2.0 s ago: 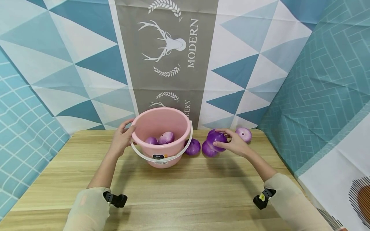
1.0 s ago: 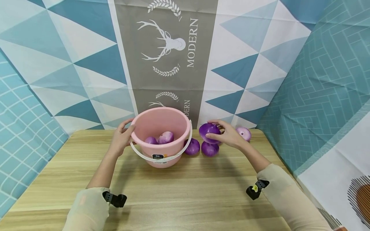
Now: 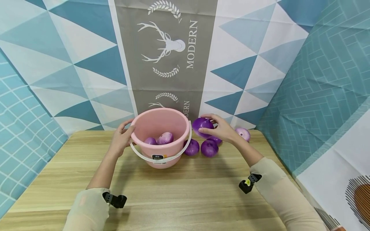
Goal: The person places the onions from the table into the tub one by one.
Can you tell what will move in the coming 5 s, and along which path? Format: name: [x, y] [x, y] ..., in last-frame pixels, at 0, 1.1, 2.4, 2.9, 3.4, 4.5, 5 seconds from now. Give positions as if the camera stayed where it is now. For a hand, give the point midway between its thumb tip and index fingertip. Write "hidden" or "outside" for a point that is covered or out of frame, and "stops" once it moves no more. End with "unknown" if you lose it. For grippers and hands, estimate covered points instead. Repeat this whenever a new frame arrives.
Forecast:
purple onion: [203, 127] [194, 123] [183, 121] [178, 121] [174, 121] [167, 122] [164, 121]
right hand: [197, 123] [188, 120] [177, 118] [171, 117] [168, 117] [161, 118] [158, 118]

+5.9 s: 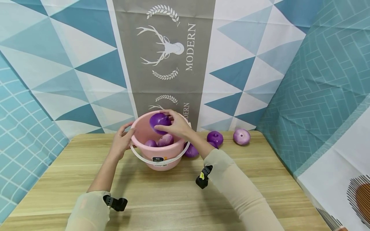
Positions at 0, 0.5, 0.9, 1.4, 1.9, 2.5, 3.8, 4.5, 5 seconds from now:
purple onion: [160, 123] [159, 123] [157, 123] [156, 124] [155, 124] [173, 141] stops

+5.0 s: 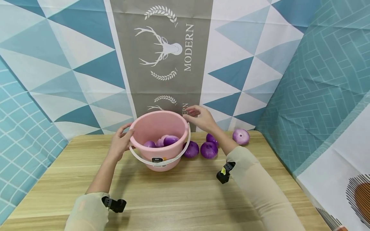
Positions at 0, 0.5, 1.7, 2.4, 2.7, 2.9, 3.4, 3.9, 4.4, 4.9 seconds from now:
right hand: [181, 113] [187, 114] [198, 121] [203, 127] [206, 129] [206, 131] [208, 137] [209, 141] [210, 146] [210, 148]

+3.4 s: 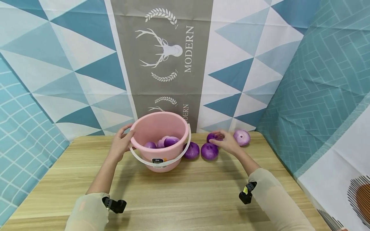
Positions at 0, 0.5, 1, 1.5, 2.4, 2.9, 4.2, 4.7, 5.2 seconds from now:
purple onion: [209, 151] [209, 151] [209, 151] [209, 151] [209, 151] [209, 152] [212, 147] [214, 144] [214, 141]
right hand: [208, 138] [210, 142] [211, 147] [210, 149] [209, 150] [207, 149] [211, 145] [213, 142] [213, 139]

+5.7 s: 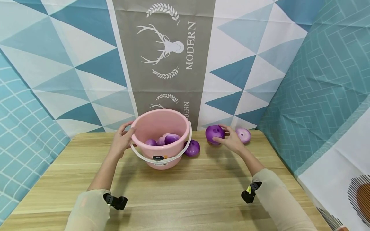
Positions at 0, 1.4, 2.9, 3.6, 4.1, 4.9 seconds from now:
purple onion: [215, 135] [210, 126] [197, 119] [192, 117] [187, 116] [180, 115]
right hand: [214, 132] [208, 123] [195, 116] [189, 114] [185, 112] [177, 112]

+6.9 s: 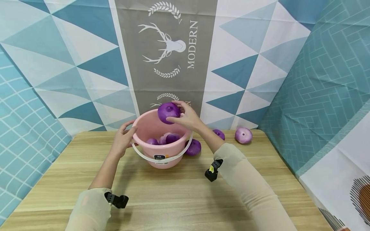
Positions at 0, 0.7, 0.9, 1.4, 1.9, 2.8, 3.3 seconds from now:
purple onion: [169, 114] [166, 114] [165, 113] [163, 114] [161, 115] [157, 117] [153, 119]
right hand: [166, 110] [163, 110] [161, 110] [159, 111] [157, 112] [153, 114] [149, 116]

